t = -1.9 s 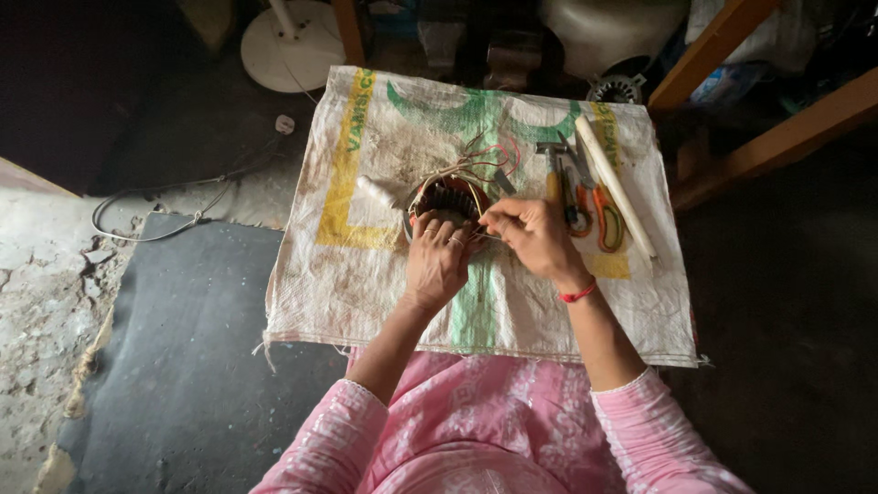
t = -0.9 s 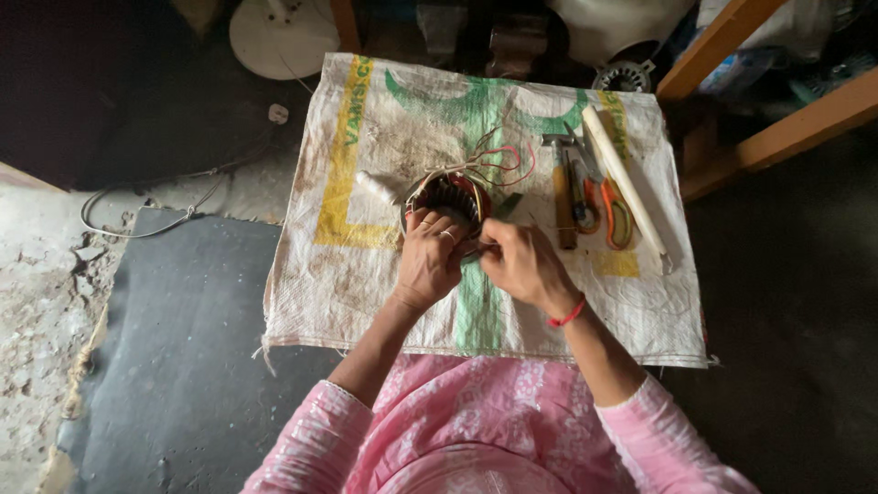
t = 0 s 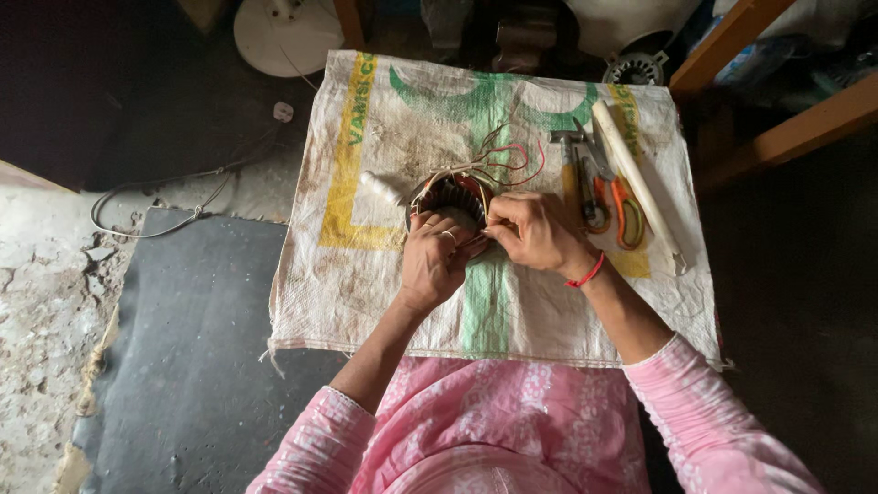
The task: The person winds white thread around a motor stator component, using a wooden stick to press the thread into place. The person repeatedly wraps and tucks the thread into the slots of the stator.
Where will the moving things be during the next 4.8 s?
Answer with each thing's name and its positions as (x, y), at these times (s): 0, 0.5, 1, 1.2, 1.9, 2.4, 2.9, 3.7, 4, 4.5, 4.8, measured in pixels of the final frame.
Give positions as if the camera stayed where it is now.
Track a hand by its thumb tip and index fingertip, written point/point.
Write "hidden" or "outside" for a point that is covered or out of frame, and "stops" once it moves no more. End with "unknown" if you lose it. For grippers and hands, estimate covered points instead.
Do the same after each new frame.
white thread: (483, 233) (489, 256) (488, 239) (487, 238) (487, 234) (489, 221) (490, 231) (543, 252) (527, 211) (521, 220) (530, 220)
left hand: (478, 248)/(473, 242) (467, 253)/(469, 240) (480, 249)/(474, 239) (477, 253)/(474, 238) (484, 244)/(473, 234) (481, 229)/(472, 218) (475, 237)/(477, 234) (469, 241)/(468, 239) stops
right hand: (486, 229)/(501, 227) (497, 259)/(508, 259) (490, 236)/(507, 230) (492, 235)/(508, 229) (492, 232)/(510, 228) (492, 223)/(505, 221) (491, 234)/(498, 241) (581, 269)/(598, 252) (540, 212)/(535, 200) (524, 213)/(533, 212) (537, 217)/(540, 201)

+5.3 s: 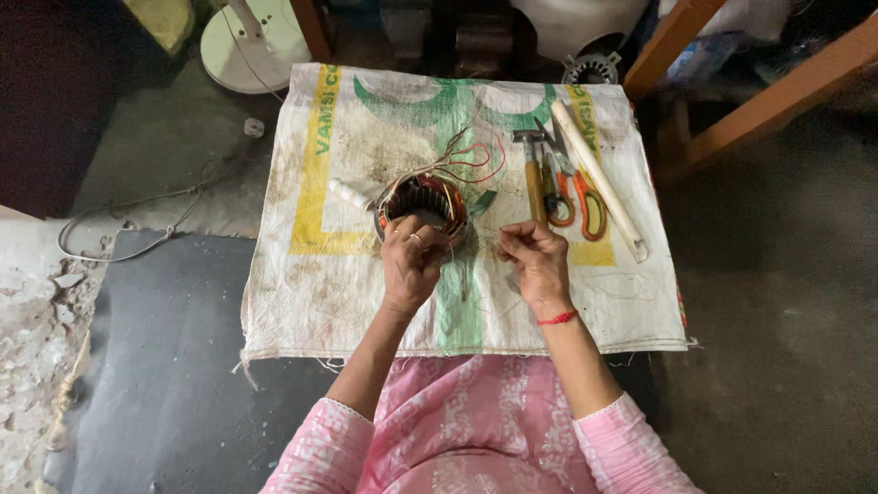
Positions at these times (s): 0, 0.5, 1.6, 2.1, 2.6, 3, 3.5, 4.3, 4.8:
white thread: (494, 247) (483, 253) (476, 257) (472, 259) (490, 245) (508, 249) (506, 247) (499, 240) (474, 250)
right hand: (504, 237)/(507, 232) (497, 251)/(501, 246) (484, 255)/(488, 250) (476, 261)/(475, 258) (495, 244)/(497, 244) (516, 248)/(518, 242) (522, 253)/(510, 239) (522, 249)/(509, 228) (483, 251)/(481, 244)

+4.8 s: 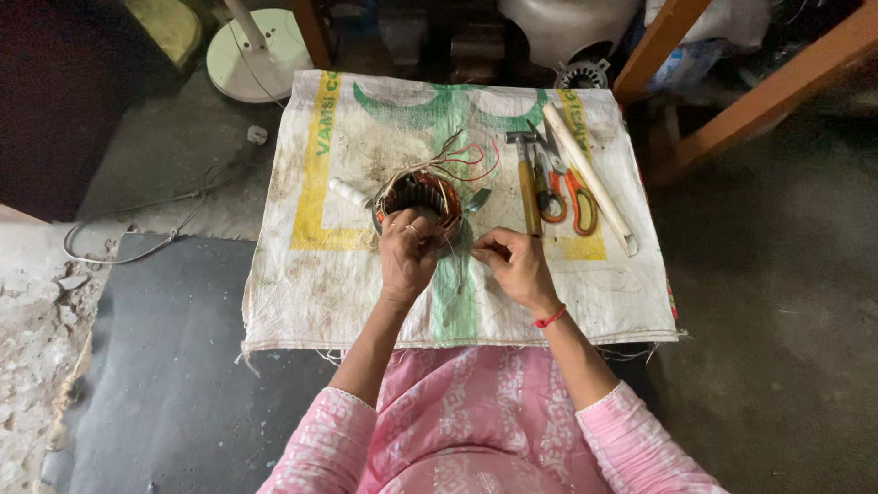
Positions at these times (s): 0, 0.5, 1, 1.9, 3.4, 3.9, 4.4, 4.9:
white thread: (471, 251) (493, 242) (494, 245) (487, 243) (466, 244) stops
right hand: (480, 252)/(478, 245) (503, 242)/(501, 237) (505, 249)/(500, 244) (517, 258)/(493, 232) (485, 241)/(481, 240) (469, 240)/(475, 240) (469, 242)/(475, 242) (473, 253)/(462, 243)

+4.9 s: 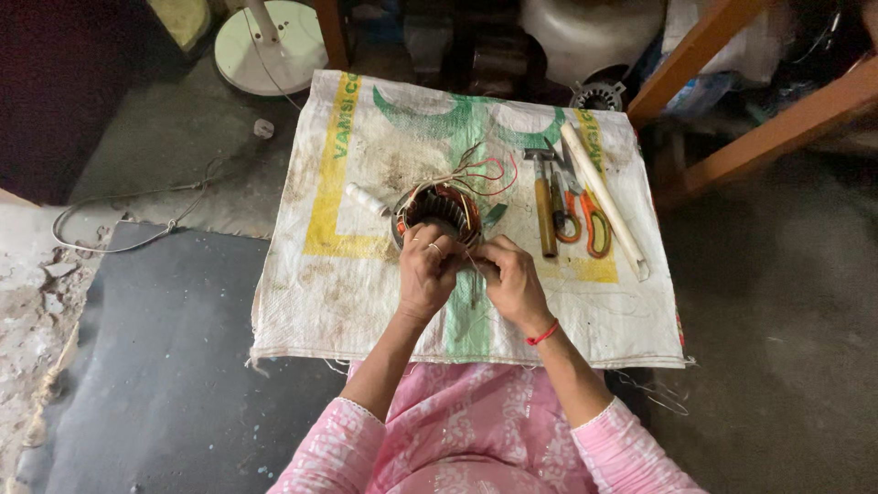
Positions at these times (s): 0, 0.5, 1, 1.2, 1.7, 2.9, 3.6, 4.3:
white thread: (471, 257) (472, 258) (447, 231) (447, 234) (446, 233) (556, 200) (492, 248) (469, 267)
right hand: (480, 264)/(471, 254) (474, 258)/(478, 251) (453, 232)/(443, 228) (460, 235)/(448, 235) (451, 228)/(445, 226) (663, 146)/(660, 155) (515, 238)/(516, 235) (482, 268)/(481, 264)

